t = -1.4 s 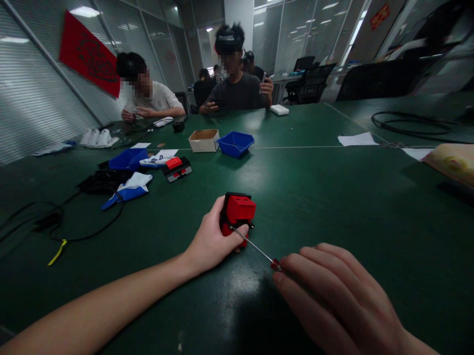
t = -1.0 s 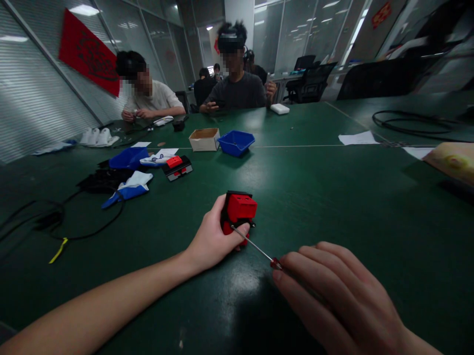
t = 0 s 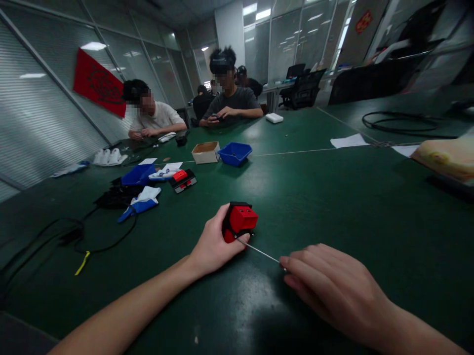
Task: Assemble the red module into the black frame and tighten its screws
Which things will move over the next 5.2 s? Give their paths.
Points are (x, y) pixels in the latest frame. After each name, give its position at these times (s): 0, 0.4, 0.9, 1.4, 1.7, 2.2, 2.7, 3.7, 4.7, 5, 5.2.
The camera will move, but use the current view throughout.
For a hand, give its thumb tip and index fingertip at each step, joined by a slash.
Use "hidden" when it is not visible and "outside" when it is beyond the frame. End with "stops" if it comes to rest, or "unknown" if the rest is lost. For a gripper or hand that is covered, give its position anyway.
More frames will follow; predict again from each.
red module: (241, 221) (161, 211) (158, 215) (141, 218) stops
black frame: (228, 217) (157, 204) (155, 213) (150, 214) (146, 215) (140, 217) stops
screwdriver: (280, 262) (293, 254) (292, 250) (290, 252) (292, 248) (298, 235) (293, 215) hidden (311, 236) stops
white and red module: (182, 180) (182, 180) (182, 180) (182, 180) (182, 180) (182, 180) (186, 184) (258, 245) (262, 250) (262, 250) (258, 245)
black frame: (184, 179) (184, 179) (184, 179) (190, 176) (188, 177) (219, 205) (254, 243) (282, 256) (262, 232) (261, 272) (264, 243)
left hand: (249, 235)/(239, 208) (160, 220)/(158, 197) (156, 221)/(151, 204) (189, 182)/(179, 167) (191, 182)/(182, 174) (212, 189)/(221, 194) (193, 184)/(185, 170) (263, 266)/(255, 224) (261, 291)/(260, 228) (256, 284)/(264, 234) (252, 273)/(256, 235)
right hand: (295, 275)/(280, 267) (301, 254)/(288, 242) (303, 249)/(289, 236) (300, 252)/(285, 239) (302, 248)/(287, 235) (298, 241)/(291, 234) (292, 242)/(287, 239) (280, 226)/(278, 229) (267, 298)/(262, 261) (266, 276)/(260, 227) (273, 257)/(260, 237)

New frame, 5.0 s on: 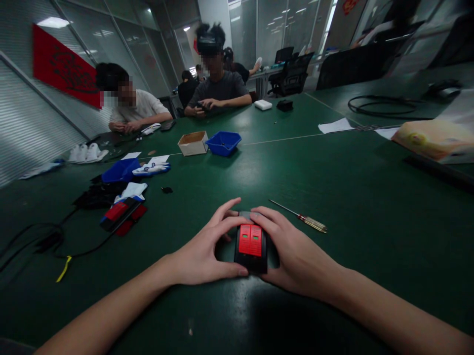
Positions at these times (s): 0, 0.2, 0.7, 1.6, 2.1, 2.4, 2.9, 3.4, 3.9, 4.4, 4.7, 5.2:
white and red module: (250, 241) (245, 237) (247, 234) (242, 287) (220, 248) (233, 231) stops
black frame: (251, 261) (254, 233) (237, 221) (237, 224) (237, 226) (238, 210) (238, 211) (239, 209) stops
small black bracket: (167, 190) (167, 190) (167, 190) (166, 191) (226, 196) (254, 237) (245, 247) (240, 248) (240, 246) (244, 243) (246, 239) (244, 240)
left hand: (247, 274)/(253, 224) (243, 263)/(246, 226) (244, 258)/(238, 218) (244, 334)/(254, 320) (247, 266)/(246, 222) (253, 255)/(242, 207) (251, 257)/(243, 206) (248, 255)/(248, 206) (248, 253)/(247, 205) (249, 250)/(246, 206) (249, 248)/(245, 206) (251, 245)/(245, 207)
right hand: (257, 264)/(249, 217) (263, 245)/(249, 227) (254, 249)/(250, 212) (166, 195)/(168, 188) (239, 195)/(232, 198) (270, 235)/(265, 228) (256, 247)/(252, 247) (253, 248)/(249, 251) (251, 248)/(249, 247) (254, 245)/(262, 234) (256, 241)/(257, 235) (254, 241)/(256, 235)

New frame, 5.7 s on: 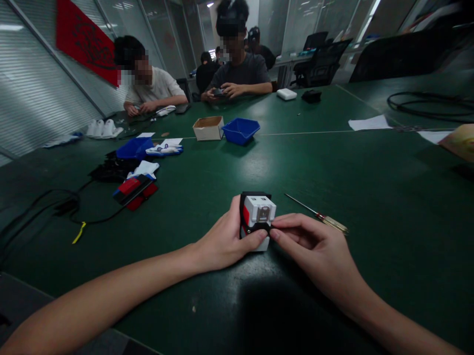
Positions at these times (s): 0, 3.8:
screwdriver: (319, 216) (300, 240)
white and red module: (258, 215) (246, 204)
black frame: (253, 195) (234, 193)
small black bracket: (259, 228) (249, 212)
left hand: (268, 232)/(259, 202) (254, 211)/(246, 199)
right hand: (271, 234)/(272, 230) (320, 275)/(301, 251)

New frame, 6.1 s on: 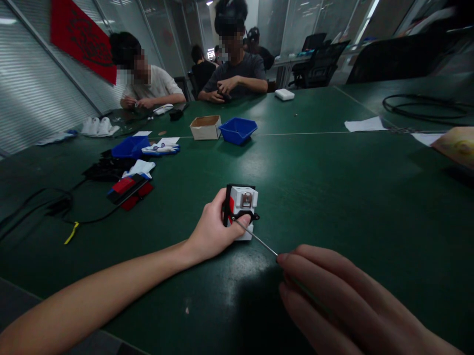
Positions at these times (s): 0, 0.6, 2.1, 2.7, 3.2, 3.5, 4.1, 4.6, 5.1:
red module: (133, 192) (133, 192) (133, 192) (133, 192) (133, 192) (133, 192) (133, 192) (132, 192) (201, 220)
black frame: (130, 190) (130, 190) (130, 190) (130, 190) (136, 181) (134, 164) (247, 240) (258, 266) (258, 266)
screwdriver: hidden hidden hidden hidden (325, 246) (310, 234) (294, 218) stops
white and red module: (243, 206) (244, 207) (188, 157) (172, 161) (167, 162) stops
black frame: (230, 194) (231, 195) (185, 152) (175, 157) (168, 162) stops
left hand: (251, 217)/(244, 201) (251, 217)/(244, 201) (188, 169)/(183, 150) (177, 170)/(172, 147) (140, 185)/(130, 176) (147, 169)/(146, 170) (236, 210)/(233, 222) (130, 190)/(121, 180) (200, 224)/(200, 206)

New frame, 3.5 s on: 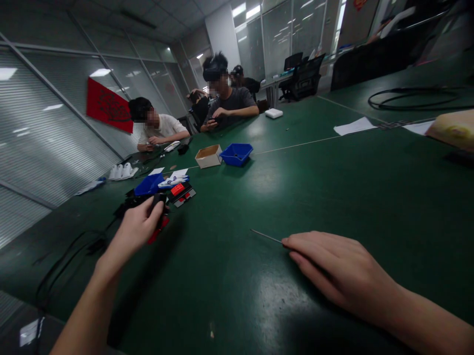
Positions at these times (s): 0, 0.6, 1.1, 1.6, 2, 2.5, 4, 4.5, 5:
red module: (158, 229) (158, 229) (156, 225) (214, 243) (243, 259) (245, 260) (277, 251) stops
black frame: (158, 204) (249, 254) (257, 274) (257, 274) (257, 274) (257, 274) (261, 268) (261, 273) (270, 272)
screwdriver: (282, 242) (290, 230) (284, 230) stops
small black bracket: hidden hidden hidden (150, 239) (150, 239) (183, 246) hidden hidden hidden
left hand: (166, 204)/(165, 204) (244, 229)/(244, 241) (153, 223)/(146, 215) (215, 246)/(212, 229) (231, 262)/(227, 230) (188, 249)/(191, 238) (283, 300)/(264, 221) (287, 301)/(264, 221) (284, 296)/(266, 225)
right hand: (300, 256)/(284, 246) (291, 249)/(286, 239) (283, 248)/(281, 242) (285, 248)/(281, 244) (286, 248)/(280, 246) (285, 246)/(280, 244) (306, 284)/(288, 272) (295, 275)/(277, 227) (293, 279)/(276, 228)

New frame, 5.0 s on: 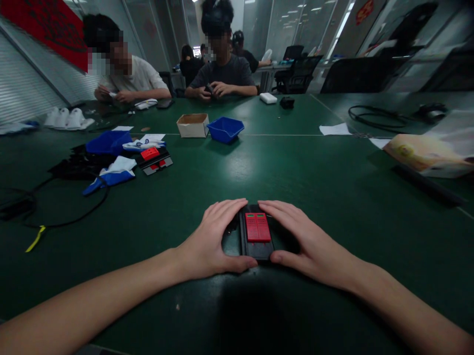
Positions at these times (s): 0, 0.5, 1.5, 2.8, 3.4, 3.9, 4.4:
red module: (257, 228) (264, 246) (246, 252) (242, 229) stops
black frame: (257, 248) (251, 222) (240, 252) (228, 213) (237, 215) stops
small black bracket: hidden hidden hidden (267, 223) (247, 254) (247, 255) (249, 250)
left hand: (257, 270)/(248, 204) (252, 283)/(258, 211) (234, 308)/(255, 231) (246, 261)/(248, 208) (243, 278)/(251, 209) (247, 271)/(251, 209) (246, 261)/(249, 209)
right hand: (268, 255)/(259, 208) (270, 263)/(263, 212) (264, 273)/(254, 235) (290, 227)/(283, 228) (256, 255)/(263, 247) (257, 249)/(261, 246) (256, 250)/(259, 248)

